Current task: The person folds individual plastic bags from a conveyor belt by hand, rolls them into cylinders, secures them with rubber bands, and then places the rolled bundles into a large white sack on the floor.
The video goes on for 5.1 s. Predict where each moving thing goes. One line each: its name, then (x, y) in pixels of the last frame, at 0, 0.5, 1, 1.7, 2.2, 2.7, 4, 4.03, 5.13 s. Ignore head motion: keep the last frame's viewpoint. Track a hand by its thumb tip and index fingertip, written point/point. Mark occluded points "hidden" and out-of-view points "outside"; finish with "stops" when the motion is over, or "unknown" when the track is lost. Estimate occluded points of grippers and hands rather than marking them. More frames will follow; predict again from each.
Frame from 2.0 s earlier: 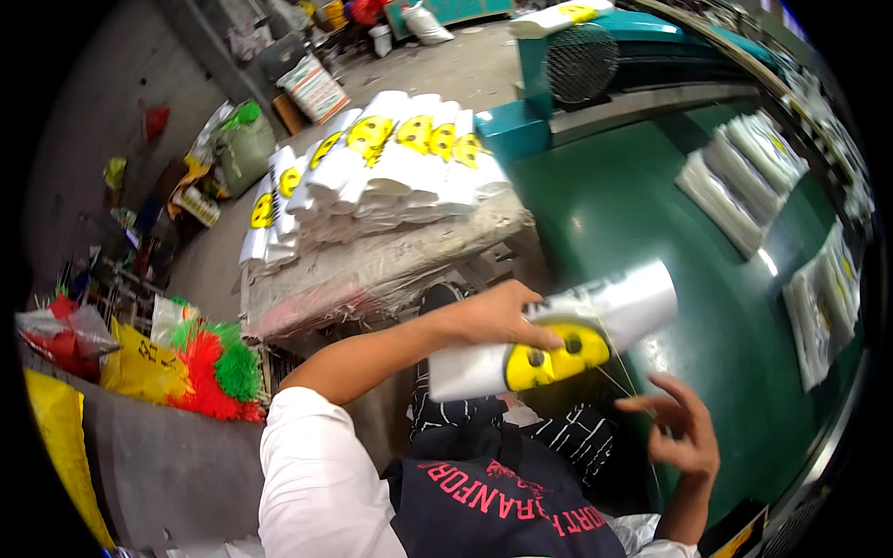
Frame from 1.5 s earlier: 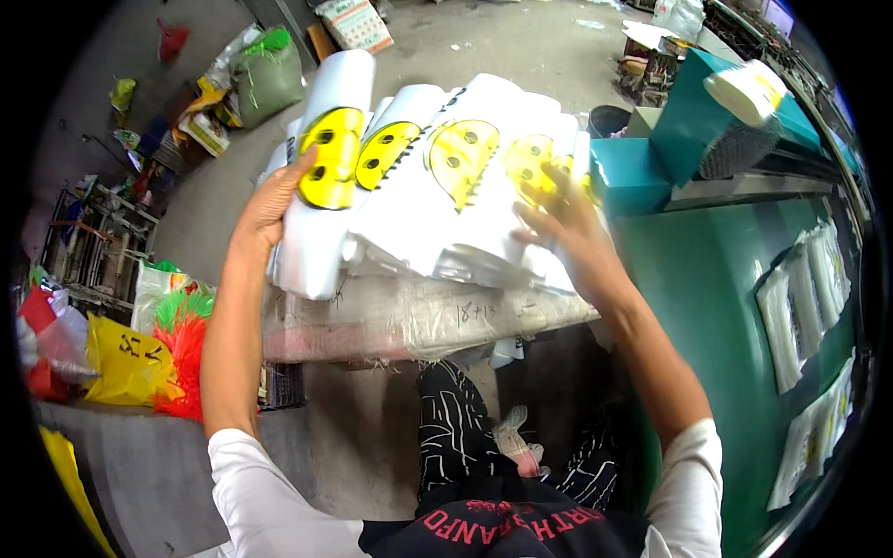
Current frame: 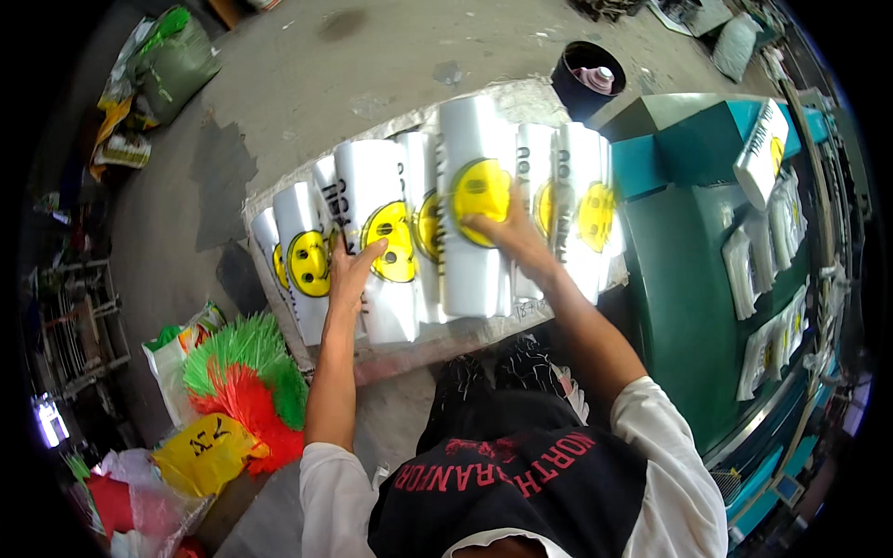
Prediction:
bundle of rolled smiley-face bags: (382, 240) (437, 223) (462, 228) (507, 227) (496, 224) (524, 227) (663, 290) (664, 291) (670, 306)
left hand: (380, 242)/(363, 226) (424, 225)/(408, 197) (461, 224)/(438, 202) (467, 227)/(451, 205) (453, 221)/(454, 210) (483, 221)/(485, 215) (652, 269)/(646, 276) (655, 272)/(650, 279) (666, 295)/(670, 250)
right hand: (474, 217)/(500, 175) (615, 223)/(614, 200) (569, 222)/(587, 192) (543, 238)/(553, 204) (534, 238)/(536, 203) (585, 255)/(571, 227) (689, 346)/(717, 342) (684, 341)/(715, 338) (685, 321)/(699, 329)

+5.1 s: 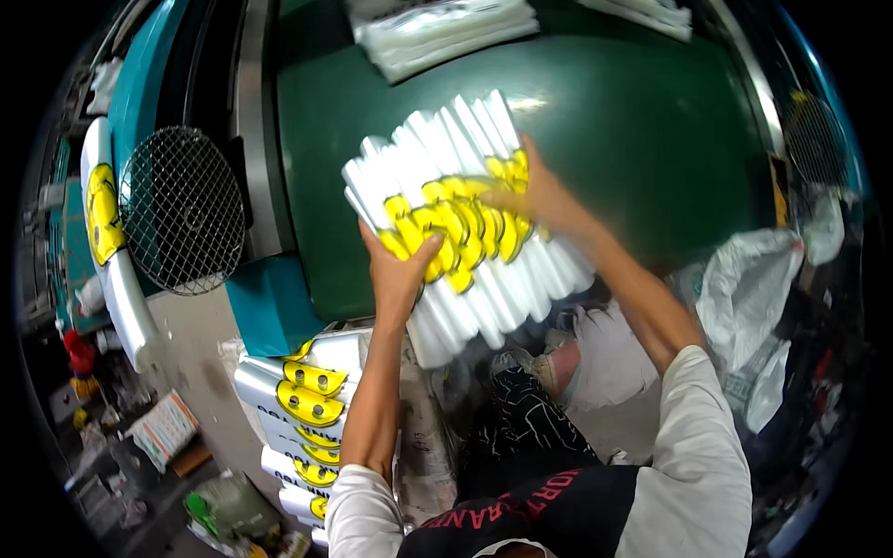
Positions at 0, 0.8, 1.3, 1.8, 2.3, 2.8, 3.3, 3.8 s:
bundle of rolled smiley-face bags: (463, 226) (723, 452) (750, 397) (713, 354) (736, 358) (728, 362) (744, 368) (754, 370)
large white sack with green print: hidden (745, 358) (745, 358) (745, 358) (730, 356) (761, 366) (734, 360) (763, 377)
left hand: (439, 241)/(374, 213) (719, 445)/(735, 390) (768, 388)/(759, 367) (723, 337)/(724, 317) (713, 313)/(701, 314) (747, 348)/(742, 353) (714, 402)/(720, 405) (737, 370)/(740, 364)
right hand: (494, 201)/(531, 132) (729, 454)/(743, 432) (764, 408)/(745, 408) (711, 352)/(703, 352) (710, 344)/(711, 341) (706, 341)/(703, 340) (703, 405)/(693, 406) (736, 420)/(729, 414)

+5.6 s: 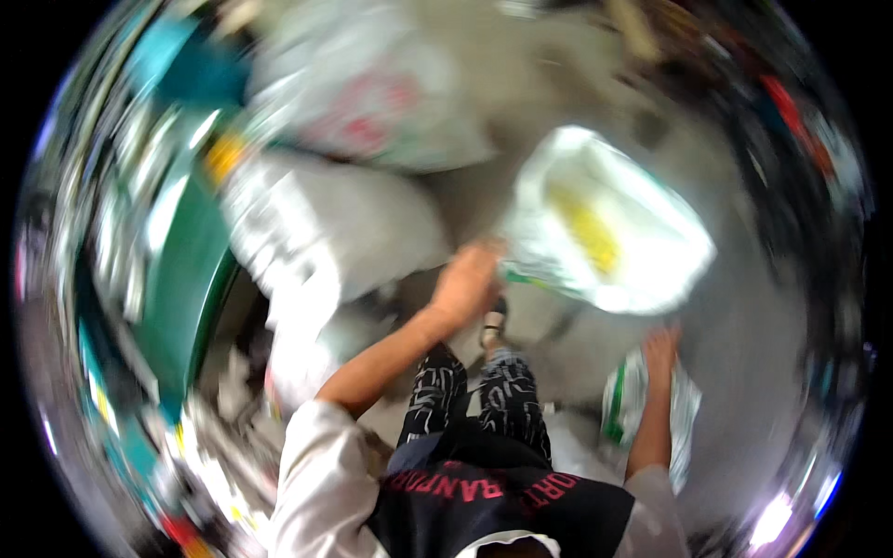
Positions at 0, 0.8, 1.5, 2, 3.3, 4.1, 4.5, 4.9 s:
bundle of rolled smiley-face bags: hidden (240, 480) (219, 459) (213, 451) (224, 462) (237, 486) (236, 483) (234, 490)
left hand: (492, 285)/(501, 238) (260, 499)/(269, 506) (232, 472)/(240, 482) (225, 458)/(239, 475) (232, 477)/(246, 483) (245, 499)/(255, 495) (241, 499)/(254, 489) (248, 505)/(247, 490)
right hand: (658, 335)/(652, 329) (208, 439)/(197, 426) (219, 456)/(204, 441) (195, 435)/(180, 417) (223, 460)/(205, 436) (227, 485)/(221, 466) (223, 481)/(229, 465) (200, 463)/(189, 444)

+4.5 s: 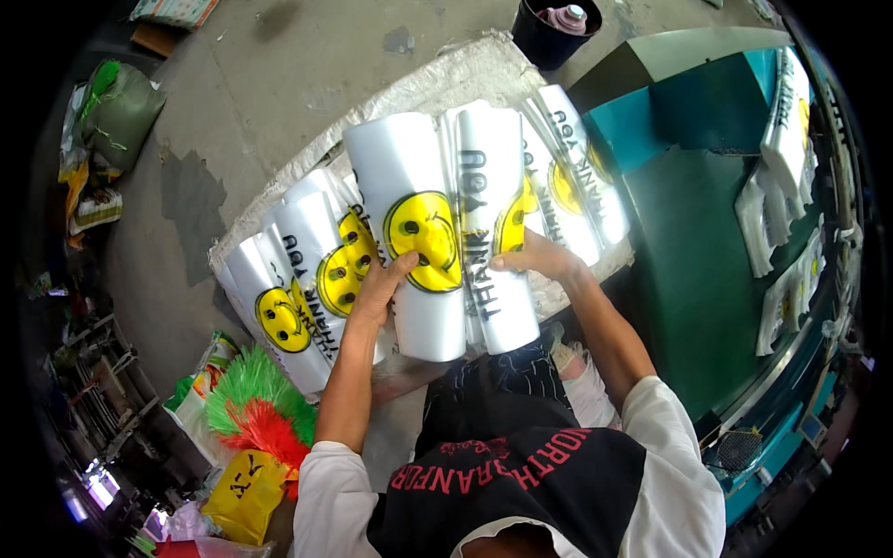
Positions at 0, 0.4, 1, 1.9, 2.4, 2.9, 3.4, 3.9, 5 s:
bundle of rolled smiley-face bags: (446, 237) (450, 262) (505, 237) (550, 417) (571, 547) (563, 534) (541, 493) (553, 497) (562, 500)
left hand: (412, 254)/(403, 234) (398, 273)/(418, 246) (408, 246)/(392, 229) (533, 406)/(531, 337) (583, 541)/(614, 527) (577, 536)/(573, 520) (564, 489)/(568, 488) (570, 478)/(571, 474) (541, 510)/(539, 505)
right hand: (491, 265)/(485, 223) (566, 254)/(581, 181) (589, 193)/(614, 164) (580, 431)/(613, 392) outside/(566, 555) (557, 549)/(552, 536) (540, 493)/(536, 488) (569, 487)/(575, 484) (530, 539)/(530, 535)

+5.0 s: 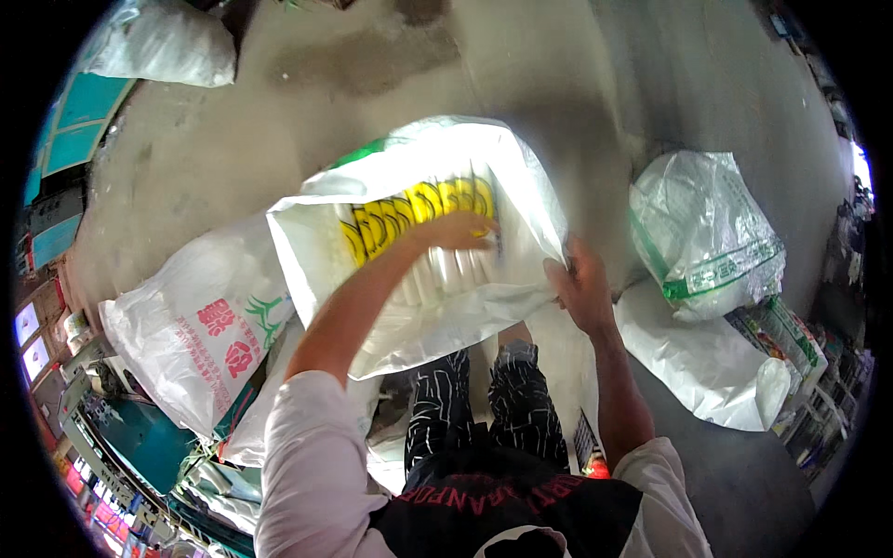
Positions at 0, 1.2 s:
left hand: (480, 239)/(482, 223) (527, 493)/(527, 489)
right hand: (548, 267)/(545, 243) (407, 510)/(400, 507)

